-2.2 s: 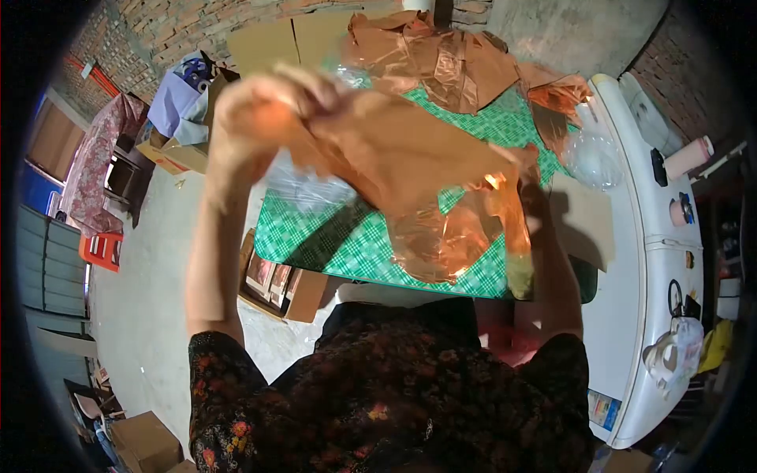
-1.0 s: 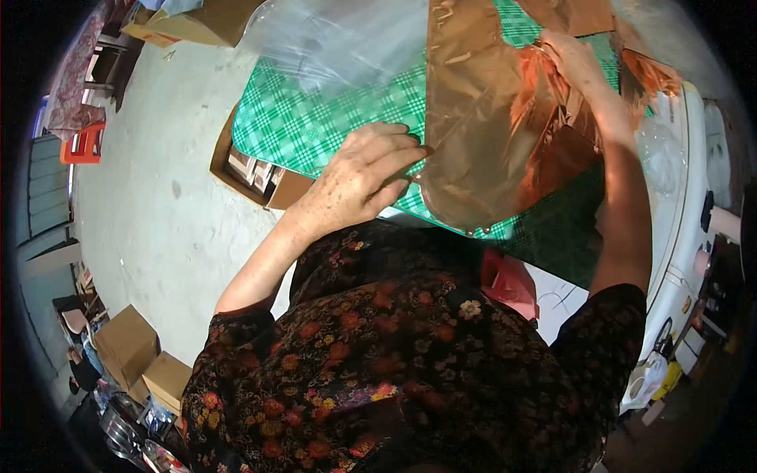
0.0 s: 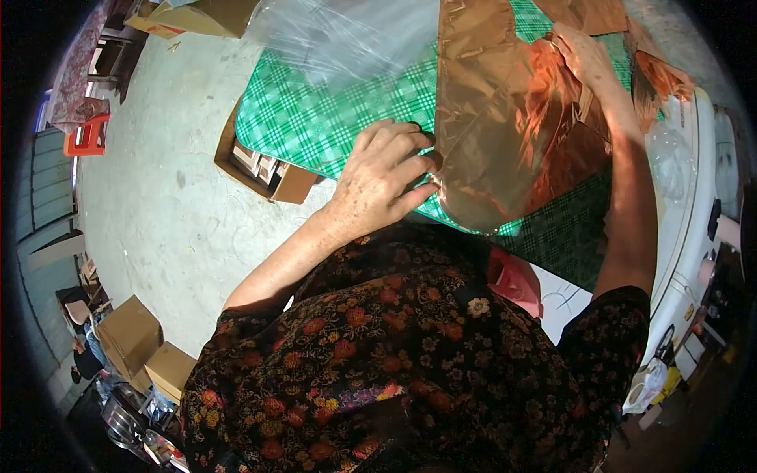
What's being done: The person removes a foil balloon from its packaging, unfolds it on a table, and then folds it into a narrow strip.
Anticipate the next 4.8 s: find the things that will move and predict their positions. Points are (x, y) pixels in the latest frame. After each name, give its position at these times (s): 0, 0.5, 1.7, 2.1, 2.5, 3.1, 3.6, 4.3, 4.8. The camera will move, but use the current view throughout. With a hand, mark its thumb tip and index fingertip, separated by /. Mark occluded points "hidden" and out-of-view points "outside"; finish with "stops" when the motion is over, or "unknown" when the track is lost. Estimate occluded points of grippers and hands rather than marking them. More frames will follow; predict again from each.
copper foil balloon: (503, 130) (500, 126) (503, 117) (501, 113) (488, 115) (496, 122) stops
copper foil balloon: (659, 83) (659, 83) (659, 83) (659, 83) (659, 83) (654, 81) (650, 79) (648, 57) (640, 62)
left hand: (432, 188)/(430, 168) (437, 188)/(443, 162) (504, 181)/(522, 137) (525, 192)/(553, 140) unknown
right hand: (556, 38)/(555, 31) (555, 40)/(556, 35) (559, 55)/(566, 44) (530, 82)/(553, 61) (556, 73)/(575, 58) unknown

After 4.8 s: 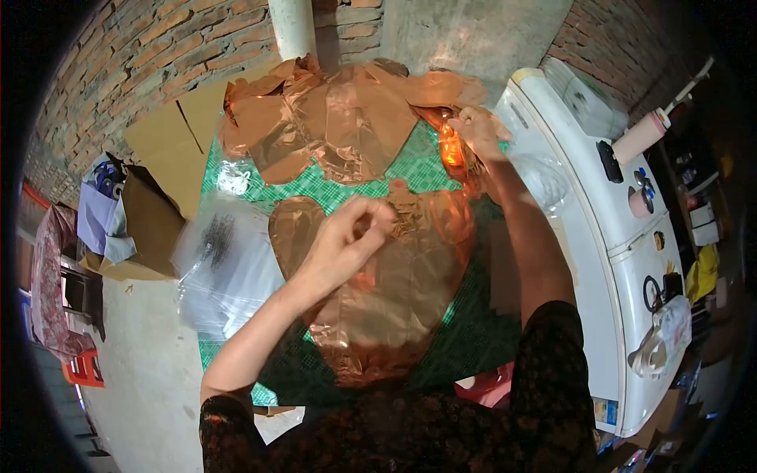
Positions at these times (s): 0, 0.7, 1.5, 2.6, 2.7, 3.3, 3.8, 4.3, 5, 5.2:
copper foil balloon: (452, 124) (455, 127) (446, 107) (231, 131) (221, 134) (186, 197) (208, 370) (224, 363) (210, 349) (195, 356)
left hand: (387, 226)/(387, 217) (471, 155)/(474, 139) (440, 86)/(449, 86) (128, 172)/(151, 121) (124, 165)/(146, 115) (120, 105)/(138, 90) unknown
right hand: (447, 121)/(460, 124) (449, 102)/(457, 106) (427, 130)/(428, 118) (421, 105)/(431, 93) (418, 113)/(427, 101) (323, 105)/(317, 112) (284, 247)/(266, 251) (353, 268)/(348, 259) (377, 227)/(368, 223) (351, 288)/(335, 281)

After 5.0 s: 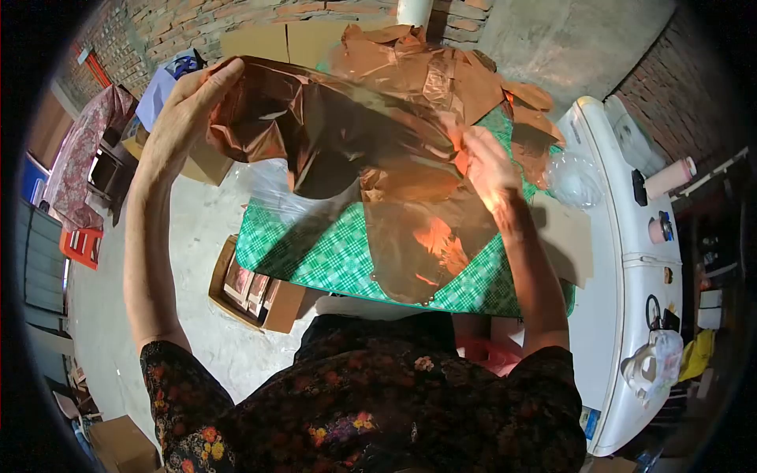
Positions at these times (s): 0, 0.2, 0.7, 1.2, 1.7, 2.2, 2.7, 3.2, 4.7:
copper foil balloon: (343, 130) (329, 127) (339, 122) (327, 119) (366, 127) (436, 225) (431, 225) (428, 226) (425, 226)
left hand: (238, 65)/(251, 69) (248, 45)/(258, 54) (231, 72)/(243, 73) (271, 4)/(269, 22) (259, 83)/(262, 101) (388, 274)/(374, 292) (389, 277)/(387, 285) (386, 274)/(378, 291) (376, 277)/(362, 291)
right hand: (468, 137)/(461, 134) (435, 171)/(423, 165) (498, 121)/(493, 117) (415, 201)/(404, 156) (482, 132)/(477, 130) (469, 140)/(472, 142) (462, 150)/(466, 151) stops

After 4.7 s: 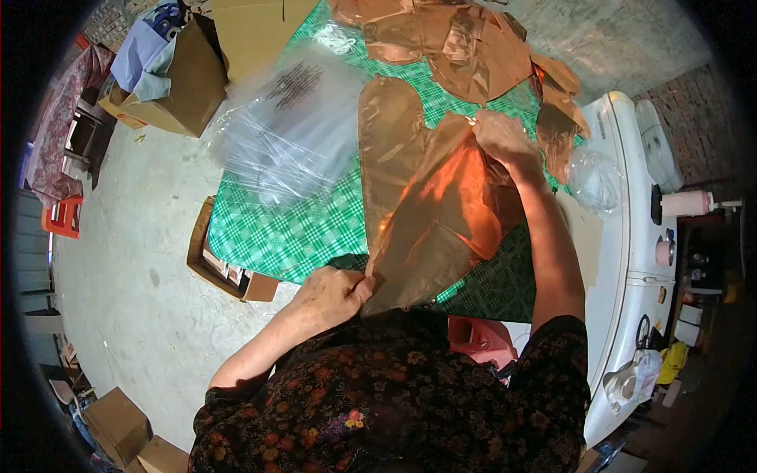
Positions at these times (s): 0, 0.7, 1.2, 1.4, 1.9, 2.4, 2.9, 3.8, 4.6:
left hand: (375, 280)/(356, 293) (437, 239)/(442, 188) (435, 239)/(439, 193) (435, 239)/(439, 196) (439, 235)/(439, 194) (466, 192)/(465, 152) (467, 186)/(461, 143) (464, 184)/(461, 143) (458, 179)/(464, 146)
right hand: (484, 126)/(486, 124) (482, 126)/(481, 124) (480, 128)/(480, 123) (480, 128)/(480, 123) (480, 127)/(479, 123) (479, 126)/(480, 123) (479, 124)/(480, 117) (505, 142)/(523, 130) (449, 213)/(471, 183)

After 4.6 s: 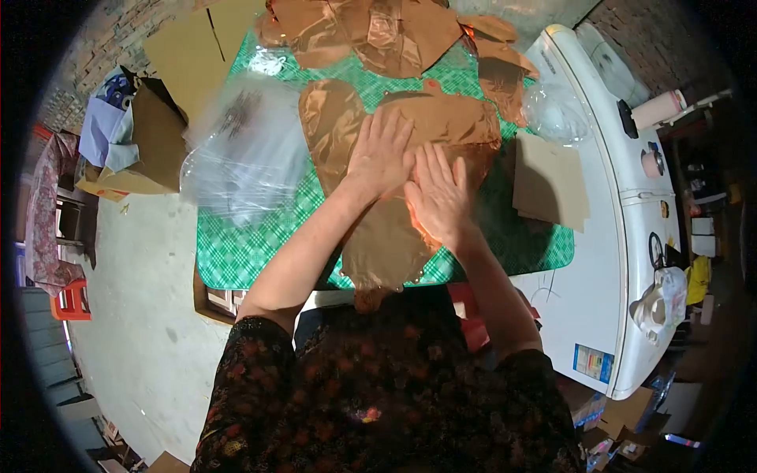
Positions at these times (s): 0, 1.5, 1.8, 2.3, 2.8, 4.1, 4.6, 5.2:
left hand: (411, 150)/(408, 119) (431, 141)/(422, 107) (431, 140)/(423, 106) (432, 141)/(420, 107) (426, 138)/(412, 109) (420, 135)/(417, 105) (417, 134)/(416, 105) (408, 116)/(398, 87)
right hand: (411, 185)/(423, 150) (487, 107)/(493, 113) (480, 105)/(492, 108) (433, 74)/(431, 86) (458, 131)/(458, 111) (446, 123)/(448, 111) (434, 125)/(438, 107) (428, 126)/(429, 102)

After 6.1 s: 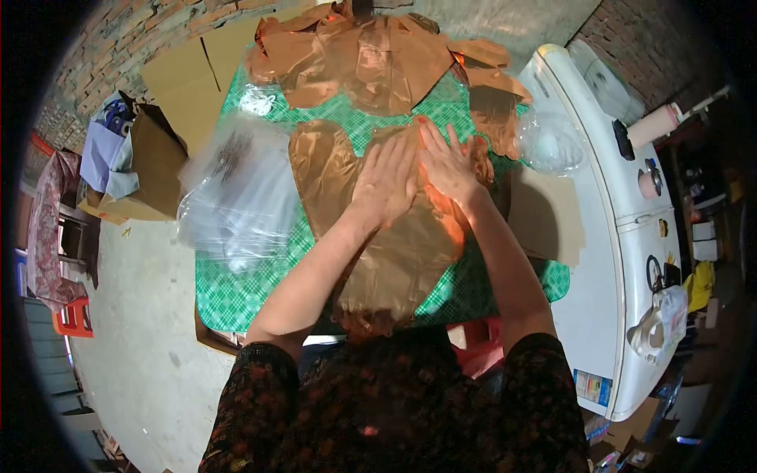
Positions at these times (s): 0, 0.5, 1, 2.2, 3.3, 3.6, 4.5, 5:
right hand: (423, 155)/(425, 129) (429, 186)/(431, 164) (465, 180)/(472, 166) (460, 180)/(466, 156) (418, 199)/(424, 169) (418, 201)/(421, 170) (431, 221)/(433, 189) (418, 194)/(423, 164)

